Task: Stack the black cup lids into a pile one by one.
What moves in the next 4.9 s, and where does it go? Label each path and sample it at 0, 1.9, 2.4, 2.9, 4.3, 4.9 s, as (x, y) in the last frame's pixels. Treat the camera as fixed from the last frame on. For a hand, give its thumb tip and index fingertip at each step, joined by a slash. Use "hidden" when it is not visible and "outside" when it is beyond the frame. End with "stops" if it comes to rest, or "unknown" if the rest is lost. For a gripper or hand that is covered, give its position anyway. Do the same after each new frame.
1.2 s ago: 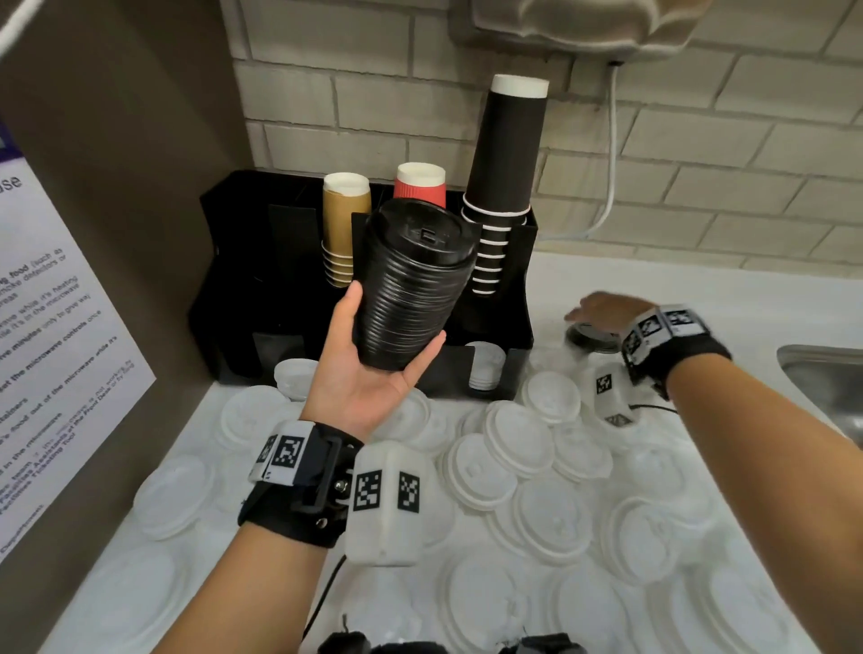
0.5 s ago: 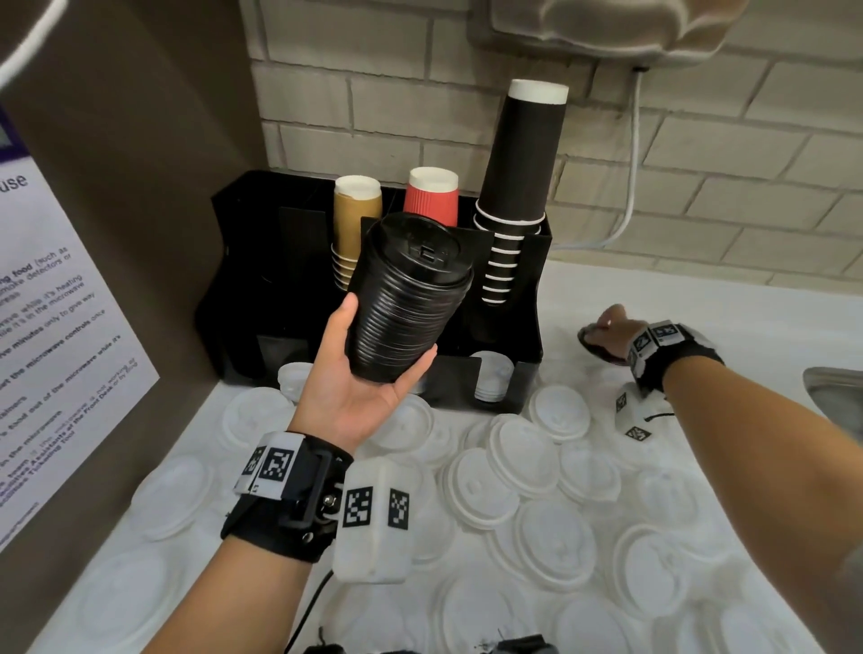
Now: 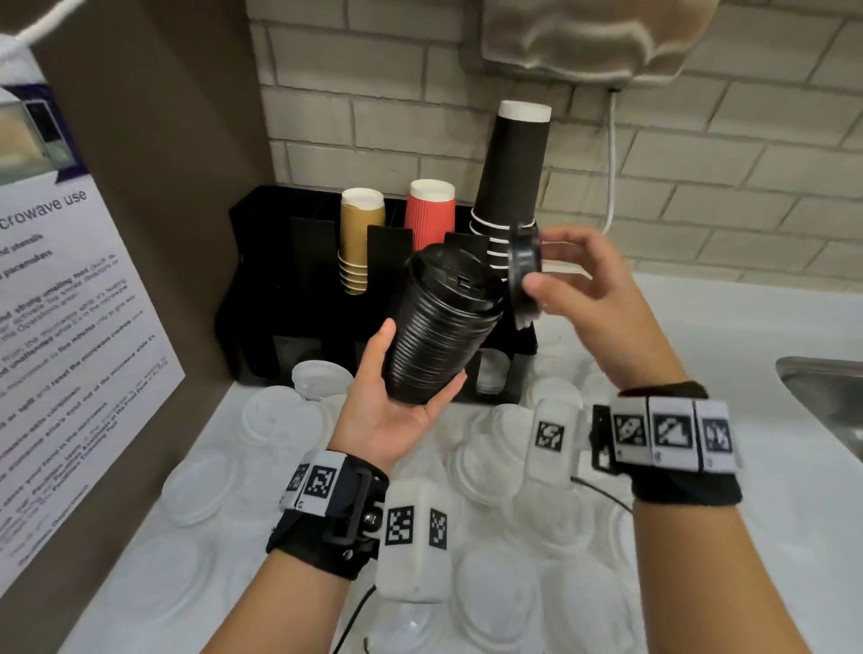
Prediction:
stack of black cup lids: (441, 324) (183, 287) (139, 266) (162, 270) (159, 246) (276, 298)
left hand: (395, 323)/(438, 319) (145, 282)/(234, 276) (100, 264)/(200, 257) (132, 267)/(216, 265) (114, 249)/(201, 248) (254, 320)/(327, 315)

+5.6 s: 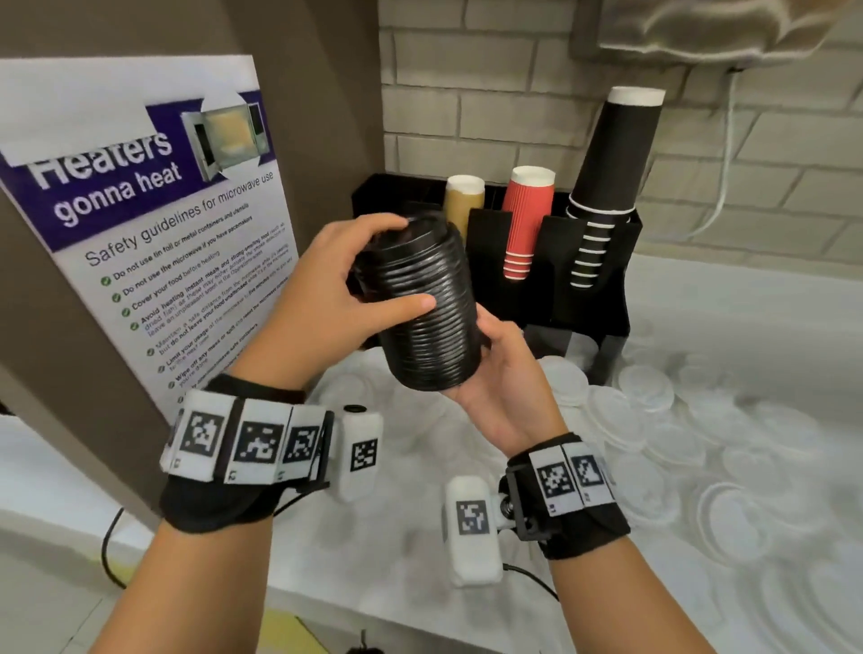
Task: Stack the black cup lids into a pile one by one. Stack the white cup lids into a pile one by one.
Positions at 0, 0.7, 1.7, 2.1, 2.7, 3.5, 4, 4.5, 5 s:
stack of black cup lids: (422, 303) (300, 450) (278, 424) stops
stack of white cup lids: hidden hidden hidden hidden (502, 323) (438, 357) (435, 362) (384, 335) (414, 362)
white cup lid: (477, 537) (477, 537) (477, 537) (477, 537) (477, 537) hidden hidden (472, 555) (481, 375)
left hand: (429, 300)/(411, 219) (307, 437)/(295, 375) (354, 350)/(359, 319) (386, 304)/(388, 280) (382, 297)/(390, 269) (417, 306)/(469, 319) (422, 308)/(471, 316) (373, 283)/(390, 282) (414, 306)/(437, 309)
right hand: (469, 318)/(438, 296) (337, 496)/(339, 435) (480, 272)/(484, 274) (490, 308)/(499, 305) (508, 308)/(510, 288) (424, 393)/(425, 313) (428, 388)/(430, 315) (509, 580)/(428, 523) (481, 409)/(474, 339)

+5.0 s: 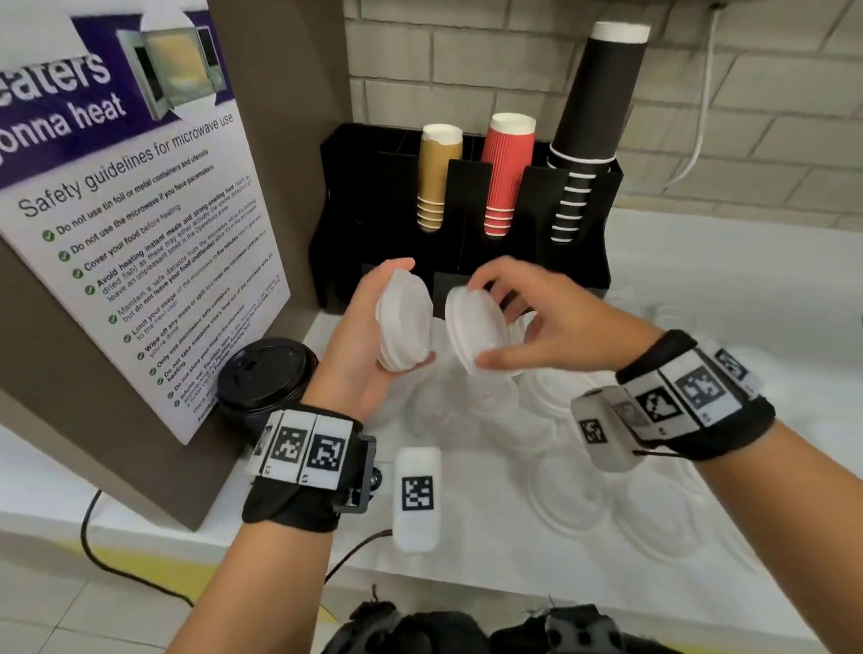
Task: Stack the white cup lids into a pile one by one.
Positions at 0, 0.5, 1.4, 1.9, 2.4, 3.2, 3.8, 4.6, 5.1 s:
stack of white cup lids: (403, 320) (440, 335) (434, 332) (432, 313) (424, 321) (373, 283) (355, 283) (384, 303) (330, 282)
white cup lid: (476, 328) (458, 334) hidden hidden hidden hidden hidden hidden hidden
white cup lid: (568, 490) (568, 490) (559, 498) (504, 322) (447, 321) hidden hidden hidden hidden
white cup lid: hidden hidden hidden hidden hidden hidden (415, 360) (404, 301) hidden
left hand: (401, 260)/(423, 264) (420, 274)/(474, 281) (429, 285)/(439, 283) (431, 275)/(450, 271) (421, 275)/(446, 274) (366, 250)/(374, 240) (349, 250)/(361, 243) (381, 267)/(396, 256) (322, 251)/(335, 237)
right hand: (475, 363)/(465, 293) (455, 370)/(438, 287) (587, 537)/(536, 465) (505, 356)/(501, 286) (446, 350)/(437, 273) (436, 452)/(430, 404) (410, 380)/(404, 324) (399, 327)/(401, 254) (378, 400)/(369, 378)

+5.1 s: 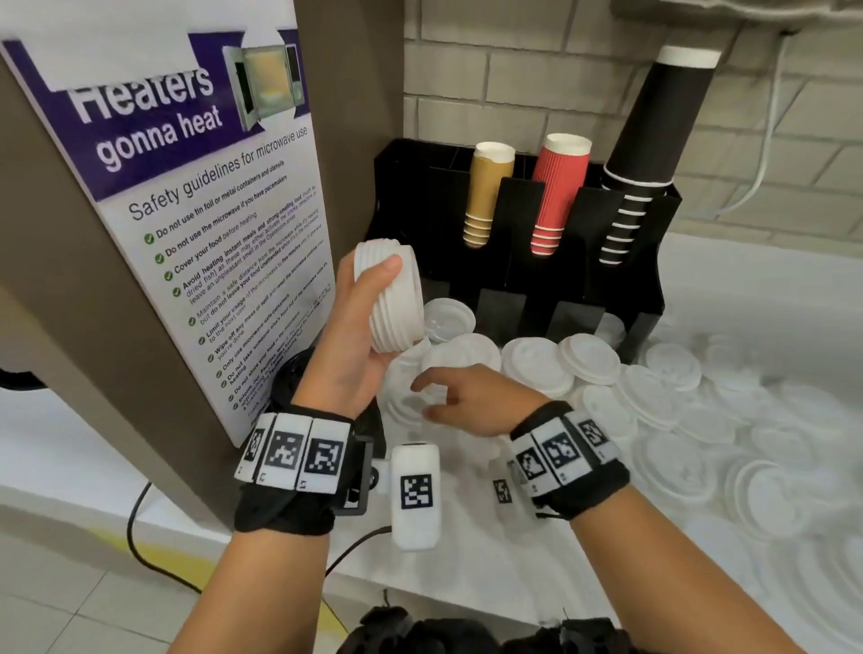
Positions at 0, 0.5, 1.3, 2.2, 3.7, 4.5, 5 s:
stack of white cup lids: (391, 294) (383, 294) (426, 307) (362, 266) (352, 248) (440, 297) (422, 289)
white cup lid: (409, 394) (424, 422) (482, 295) hidden hidden hidden hidden
white cup lid: hidden hidden hidden (388, 354) (383, 330) (468, 296) hidden
left hand: (392, 264)/(395, 250) (382, 259)/(386, 249) (432, 272)/(433, 258) (364, 230)/(361, 224) (350, 210)/(349, 203) (449, 270)/(435, 250) (432, 265)/(413, 241)
right hand: (424, 415)/(414, 391) (428, 458)/(450, 437) (484, 304)/(480, 246) (393, 387)/(370, 359) (364, 317)/(367, 262) (472, 304)/(464, 245) (479, 273)/(471, 254)

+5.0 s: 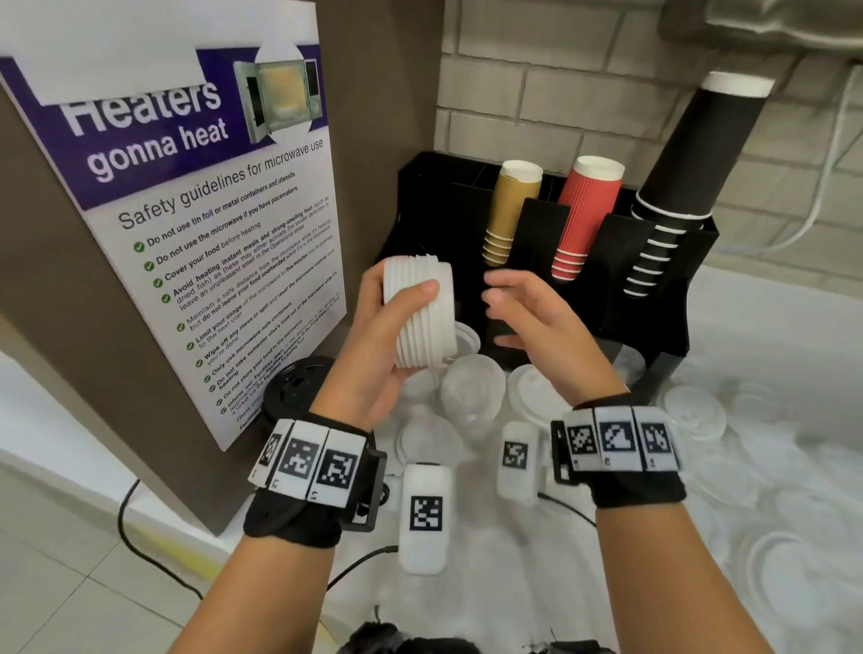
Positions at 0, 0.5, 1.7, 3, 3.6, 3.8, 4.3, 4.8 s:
stack of white cup lids: (421, 310) (382, 303) (382, 301) (372, 306) (375, 308) (378, 312) (383, 314) (445, 343)
white cup lid: hidden hidden hidden hidden hidden hidden (460, 357) (513, 344)
left hand: (430, 288)/(419, 260) (386, 281)/(377, 251) (384, 274)/(381, 255) (373, 276)/(372, 257) (376, 280)/(374, 260) (382, 285)/(378, 264) (386, 288)/(384, 268) (460, 324)/(446, 290)
right hand: (483, 299)/(478, 278) (464, 381)/(464, 362) (486, 425)/(447, 364) (449, 378)/(454, 368) (450, 399)/(450, 360) (432, 395)/(449, 355) (448, 367)/(458, 329) (530, 338)/(518, 285)

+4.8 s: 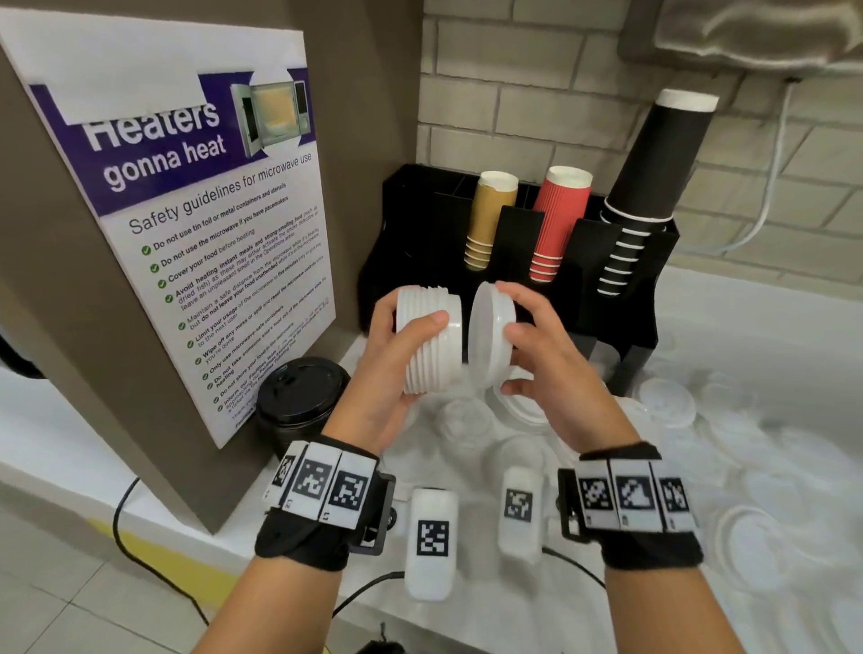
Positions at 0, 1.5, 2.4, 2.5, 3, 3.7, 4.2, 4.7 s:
stack of white cup lids: (429, 338) (411, 324) (443, 344) (443, 344) (456, 353) (504, 376) (539, 456) (527, 498)
white cup lid: hidden (523, 479) (523, 479) (532, 481) (530, 369) (548, 381) hidden hidden
left hand: (442, 319)/(428, 290) (414, 305)/(408, 278) (444, 324)/(439, 299) (446, 325)/(440, 299) (459, 329)/(460, 312) (500, 351)/(502, 335) (535, 395)/(554, 411) (527, 463)/(527, 465)
right hand: (505, 328)/(494, 282) (526, 516)/(495, 439) (560, 506)/(506, 441) (551, 503)/(503, 439) (520, 395)/(531, 320) (531, 402)/(544, 341) (531, 464)/(557, 415) (513, 527)/(531, 452)

